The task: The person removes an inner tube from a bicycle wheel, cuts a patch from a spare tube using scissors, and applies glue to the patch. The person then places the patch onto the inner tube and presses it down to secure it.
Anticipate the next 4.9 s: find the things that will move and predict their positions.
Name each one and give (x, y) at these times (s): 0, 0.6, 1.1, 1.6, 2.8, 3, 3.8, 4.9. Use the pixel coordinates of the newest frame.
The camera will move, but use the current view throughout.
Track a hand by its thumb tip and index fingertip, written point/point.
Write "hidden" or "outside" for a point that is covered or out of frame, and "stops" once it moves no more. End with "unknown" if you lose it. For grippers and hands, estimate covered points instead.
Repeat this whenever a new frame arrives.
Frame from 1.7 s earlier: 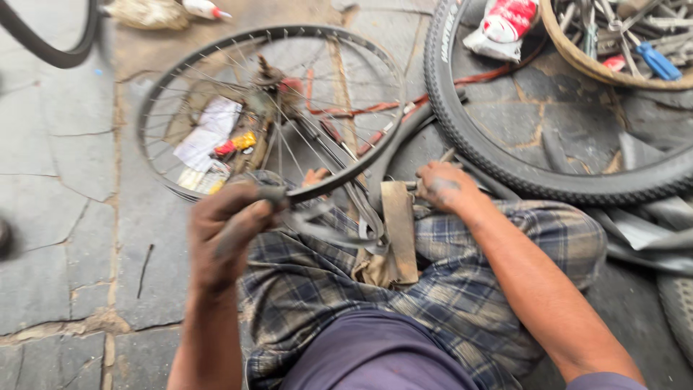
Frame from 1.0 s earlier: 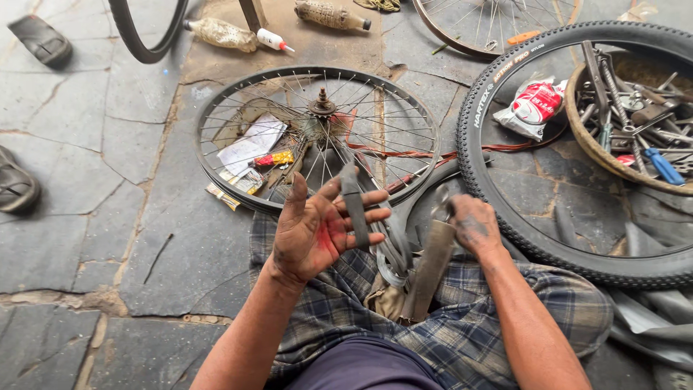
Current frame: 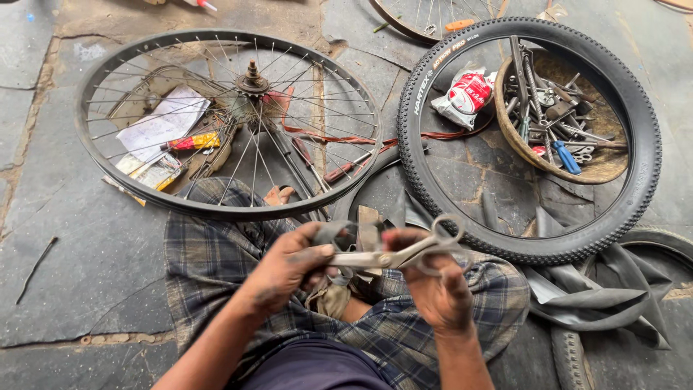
long grey rubber strip: (338, 238) (348, 251) (330, 212) (375, 247) (376, 240) (373, 239) (408, 308) (375, 316)
large metal scissors: (392, 257) (352, 319) (466, 285) (455, 241) (449, 238) (448, 235) (493, 280) (386, 240)
left hand: (334, 247)/(346, 235) (325, 283)/(346, 259) (307, 197)/(344, 161) (361, 216)/(384, 194) (325, 196)/(363, 189) (324, 195)/(362, 185) (335, 234)/(342, 224) (366, 273)/(377, 243)
right hand: (450, 263)/(401, 239) (399, 353)/(377, 344) (419, 356)/(398, 292) (402, 295)/(406, 275) (398, 289)/(405, 271) (398, 287)/(405, 270) (456, 365)/(450, 340) (378, 275)/(387, 263)

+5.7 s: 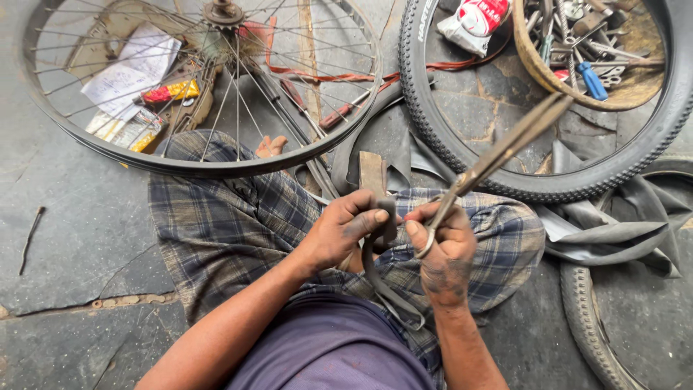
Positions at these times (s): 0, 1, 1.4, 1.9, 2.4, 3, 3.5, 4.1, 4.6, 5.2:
long grey rubber strip: (376, 255) (365, 248) (341, 233) (320, 234) (322, 231) (329, 231) (327, 229) (363, 209) (345, 219) (361, 227)
large metal scissors: (476, 173) (513, 148) (507, 214) (499, 305) (357, 235) (358, 226) (357, 224) (374, 216) (398, 190) (401, 183)
left hand: (386, 214)/(391, 218) (394, 209)/(399, 212) (354, 180)/(354, 183) (327, 181)/(326, 185) (333, 200)/(322, 198) (329, 194)/(327, 191) (336, 190)/(329, 191) (366, 191)/(358, 200) (340, 186)/(347, 193) (348, 216)/(352, 195)
right hand: (410, 225)/(423, 211) (425, 206)/(441, 192) (483, 276)/(477, 233) (440, 327)/(393, 267) (368, 309)/(354, 272) (359, 294)/(367, 270) (351, 286)/(361, 273) (358, 282)/(355, 270) (394, 209)/(372, 212) (359, 221)/(345, 210)

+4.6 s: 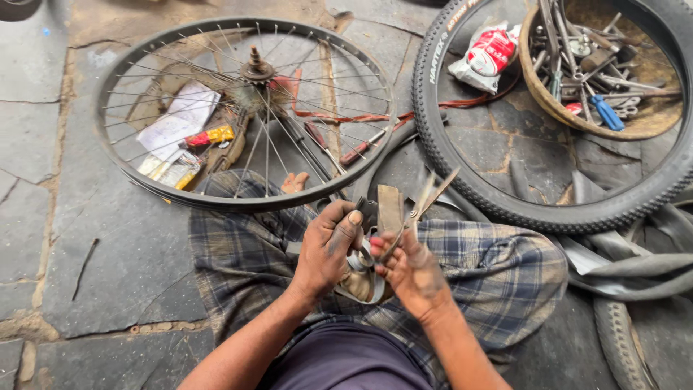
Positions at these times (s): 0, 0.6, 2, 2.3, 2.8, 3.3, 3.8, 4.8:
black spoked bicycle wheel: (246, 108) (246, 108) (345, 0) (410, 41) (384, 61) (371, 101) (375, 30) (382, 38)
long grey rubber strip: (363, 247) (378, 254) (394, 247) (398, 249) (457, 237) (472, 172) (476, 127) (415, 42)
left hand: (358, 217)/(364, 223) (366, 244)/(368, 224) (240, 29)/outside (255, 136)/(249, 84) (204, 119)/(204, 80) (219, 123)/(166, 37) outside outside/(356, 23)
right hand: (410, 238)/(389, 242) (377, 249)/(363, 239) (442, 209)/(429, 205) (449, 207)/(440, 202) (579, 179)/(560, 171) outside outside (496, 29)/outside

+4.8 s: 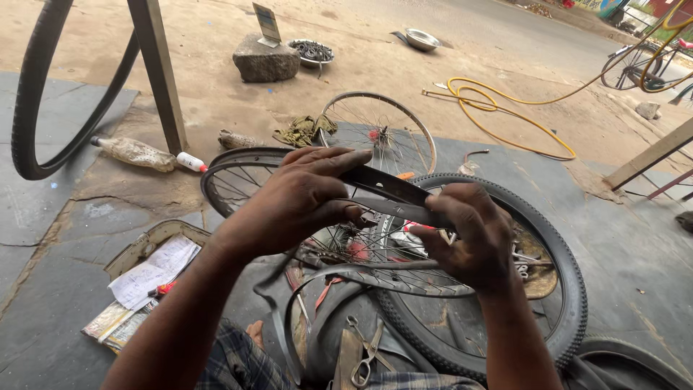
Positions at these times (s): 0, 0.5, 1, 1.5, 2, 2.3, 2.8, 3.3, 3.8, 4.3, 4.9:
black spoked bicycle wheel: (352, 224) (345, 234) (345, 242) (356, 232) (365, 226) (356, 226) (356, 230) (362, 228) (366, 227) (359, 225) (366, 210)
long grey rubber strip: (374, 233) (355, 210) (354, 220) (350, 190) (336, 176) (326, 178) (324, 179) (382, 180) (422, 191) (414, 201) (422, 188)
left hand: (359, 214)/(341, 220) (341, 185)/(326, 203) (335, 199)/(311, 220) (340, 190)/(318, 199) (246, 175)/(252, 181) (222, 166)/(221, 175) (227, 185)/(220, 186) (357, 195)/(374, 178) (393, 207)/(416, 188) (379, 213)/(401, 197) (371, 178)/(393, 172)
right hand: (413, 231)/(438, 205) (412, 211)/(424, 239) (392, 228)/(424, 247) (417, 197)/(450, 198) (427, 191)/(449, 205) (430, 192)/(455, 207) (431, 190)/(460, 207) (430, 189)/(466, 208) (438, 196)/(461, 215) (431, 204)/(456, 222) (507, 238)/(502, 228)

